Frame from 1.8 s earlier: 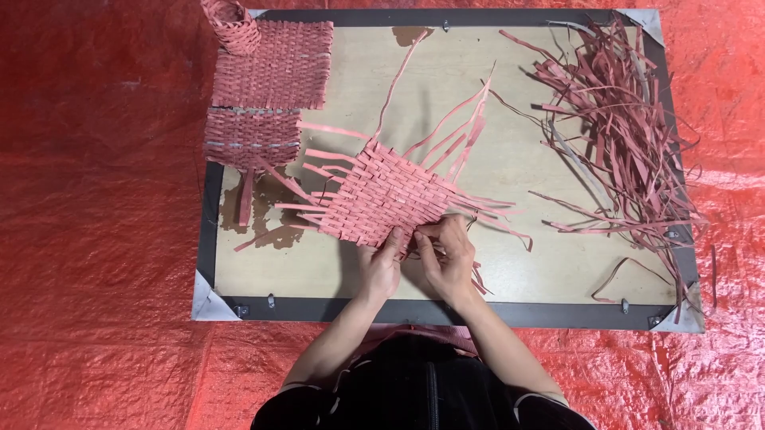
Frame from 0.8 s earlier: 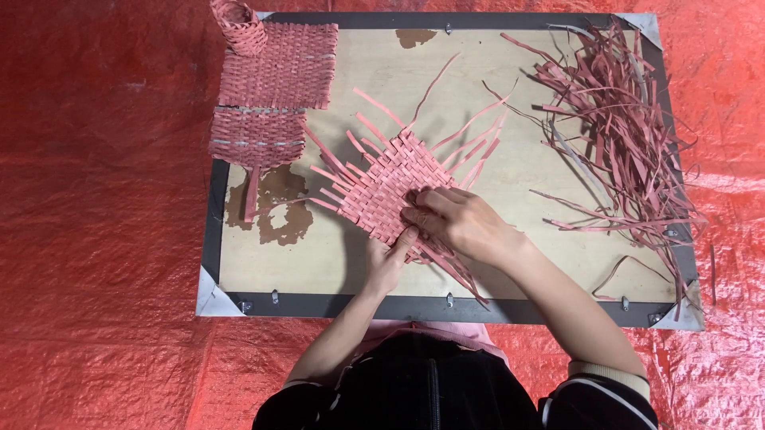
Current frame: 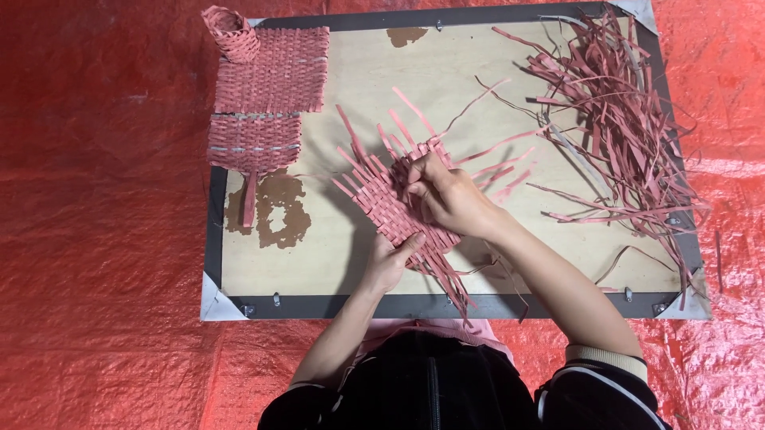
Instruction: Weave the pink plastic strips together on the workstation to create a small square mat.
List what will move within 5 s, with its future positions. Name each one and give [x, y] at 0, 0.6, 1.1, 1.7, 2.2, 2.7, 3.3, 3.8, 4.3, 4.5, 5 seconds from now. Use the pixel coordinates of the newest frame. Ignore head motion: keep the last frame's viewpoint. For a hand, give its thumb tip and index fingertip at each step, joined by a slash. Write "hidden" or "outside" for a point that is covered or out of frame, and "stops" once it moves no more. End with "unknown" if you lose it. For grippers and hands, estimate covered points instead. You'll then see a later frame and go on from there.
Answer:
unfinished pink woven mat with loose strip ends: [412, 201] [407, 196] [401, 194] [393, 197] [393, 199] [387, 197] [391, 200] [388, 195] stops
left hand: [426, 232]/[421, 215] [429, 233]/[417, 213] [425, 237]/[411, 216] [390, 225]/[392, 216] [396, 224]/[393, 209] [384, 220]/[380, 205] [398, 222]/[400, 212] [399, 220]/[388, 203] [396, 214]/[396, 212] stops
right hand: [411, 186]/[409, 183] [401, 198]/[398, 197] [404, 210]/[398, 204] [414, 222]/[419, 228] [412, 219]/[421, 227] [405, 217]/[412, 223] [411, 213]/[418, 220] [405, 211]/[417, 218] stops

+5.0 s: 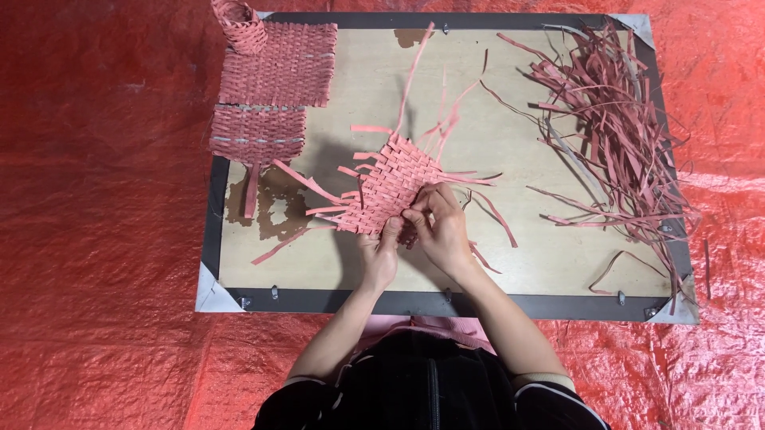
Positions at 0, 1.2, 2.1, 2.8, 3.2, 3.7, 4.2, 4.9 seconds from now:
unfinished pink woven mat with loose strip ends: [392, 192] [410, 204] [411, 206] [409, 209] stops
left hand: [399, 212]/[397, 215] [406, 238]/[406, 230] [428, 231]/[417, 214] [419, 234]/[410, 223] [408, 220]/[401, 218] [384, 216]/[386, 213] [389, 220]/[389, 216] [394, 228]/[399, 231]
right hand: [407, 209]/[417, 213] [409, 198]/[413, 200] [403, 207]/[408, 205] [402, 207]/[396, 199] [405, 223]/[392, 221] [402, 224]/[409, 233] [403, 217]/[410, 226] [401, 213]/[413, 217]

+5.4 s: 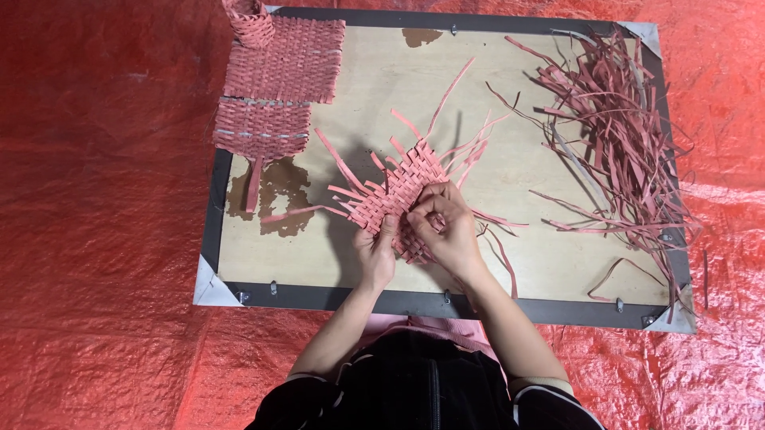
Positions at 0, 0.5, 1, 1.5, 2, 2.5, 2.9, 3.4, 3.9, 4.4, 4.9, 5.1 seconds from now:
left hand: [393, 215]/[394, 214] [396, 217]/[394, 205] [399, 213]/[398, 202] [399, 224]/[399, 222] [402, 214]/[396, 206] [380, 207]/[380, 194] [382, 209]/[377, 198] [388, 209]/[385, 199] [388, 210]/[383, 197] [390, 216]/[386, 208] [401, 220]/[399, 213] [400, 222]/[400, 215]
right hand: [411, 215]/[416, 216] [408, 220]/[412, 224] [410, 205]/[412, 209] [413, 195]/[412, 201] [405, 196]/[402, 193] [397, 211]/[391, 205] [409, 212]/[407, 214] [406, 214]/[410, 216] [403, 215]/[413, 218] [411, 219]/[418, 221] [413, 221]/[419, 223] [406, 217]/[416, 222]

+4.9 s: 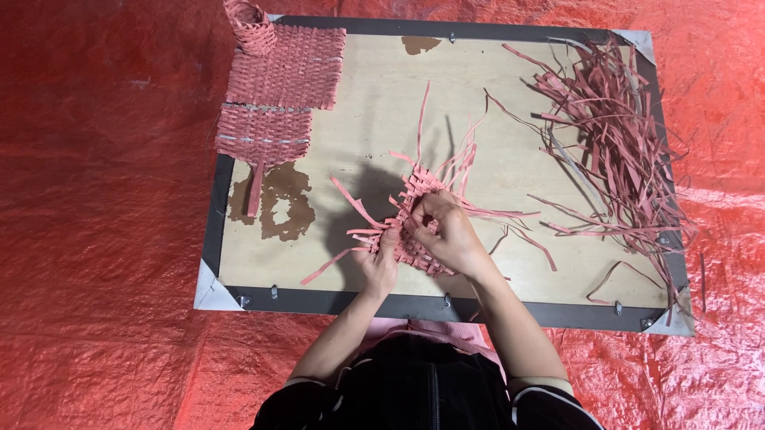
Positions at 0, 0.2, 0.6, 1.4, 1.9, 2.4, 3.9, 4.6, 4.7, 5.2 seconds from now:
unfinished pink woven mat with loose strip ends: [414, 220] [413, 216] [414, 219] [410, 206] [409, 206] [407, 201] [398, 176] stops
left hand: [399, 227]/[396, 219] [397, 229]/[397, 222] [392, 227]/[389, 216] [362, 202]/[359, 197] [352, 196]/[357, 186] [349, 198]/[357, 186] [396, 212]/[374, 188] [396, 216]/[376, 189] [396, 216]/[376, 190] [390, 221]/[377, 201]
right hand: [410, 228]/[416, 229] [403, 223]/[413, 228] [407, 226]/[412, 224] [470, 196]/[472, 191] [470, 213]/[475, 198] [455, 214]/[463, 214] [474, 220]/[472, 213] [461, 226]/[458, 218] [462, 225]/[459, 216] [465, 222]/[466, 215]

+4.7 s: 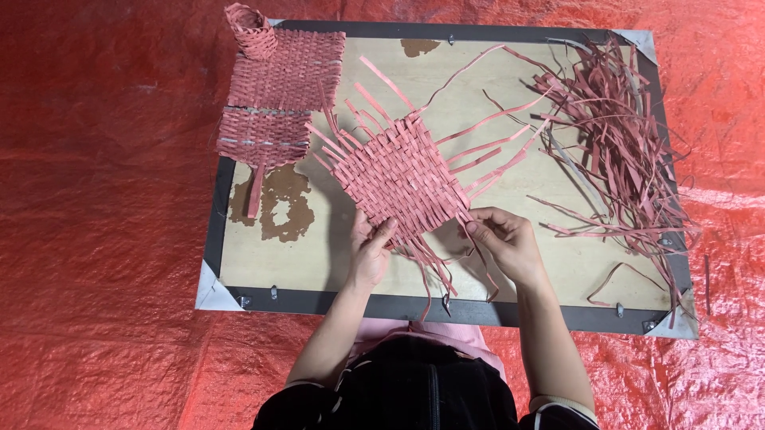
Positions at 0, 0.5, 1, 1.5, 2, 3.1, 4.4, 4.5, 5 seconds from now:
unfinished pink woven mat with loose strip ends: [400, 180] [401, 177] [398, 178] [405, 182] [410, 185] [410, 184] [373, 185] [375, 190] [378, 200]
left hand: [397, 218]/[378, 192] [392, 223]/[379, 204] [394, 220]/[382, 201] [397, 221]/[387, 202] [411, 227]/[392, 202] [406, 224]/[389, 198] [393, 223]/[379, 210] [398, 227]/[382, 212] [401, 228]/[379, 205]
right hand: [462, 227]/[460, 218] [465, 224]/[466, 217] [427, 249]/[423, 244] [439, 251]/[427, 243] [436, 253]/[428, 244] [435, 261]/[434, 261] [411, 227]/[412, 230] [411, 222]/[411, 226] [409, 217]/[413, 227]

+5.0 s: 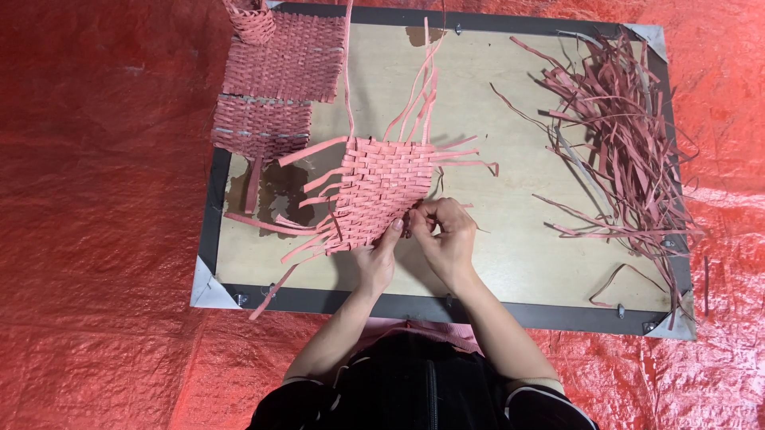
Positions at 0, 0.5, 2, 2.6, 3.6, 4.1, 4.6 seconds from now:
unfinished pink woven mat with loose strip ends: [381, 192] [385, 194] [396, 204] [383, 192] [404, 190] [414, 195] [401, 180]
left hand: [404, 222]/[382, 198] [406, 217]/[390, 194] [411, 223]/[404, 202] [412, 222]/[396, 200] [419, 227]/[418, 219] [431, 234]/[430, 214] [407, 222]/[398, 204]
right hand: [413, 211]/[418, 221] [412, 212]/[418, 221] [415, 214]/[422, 222] [417, 213]/[419, 214] [409, 217]/[419, 220] [404, 210]/[398, 198] [413, 205]/[405, 203]

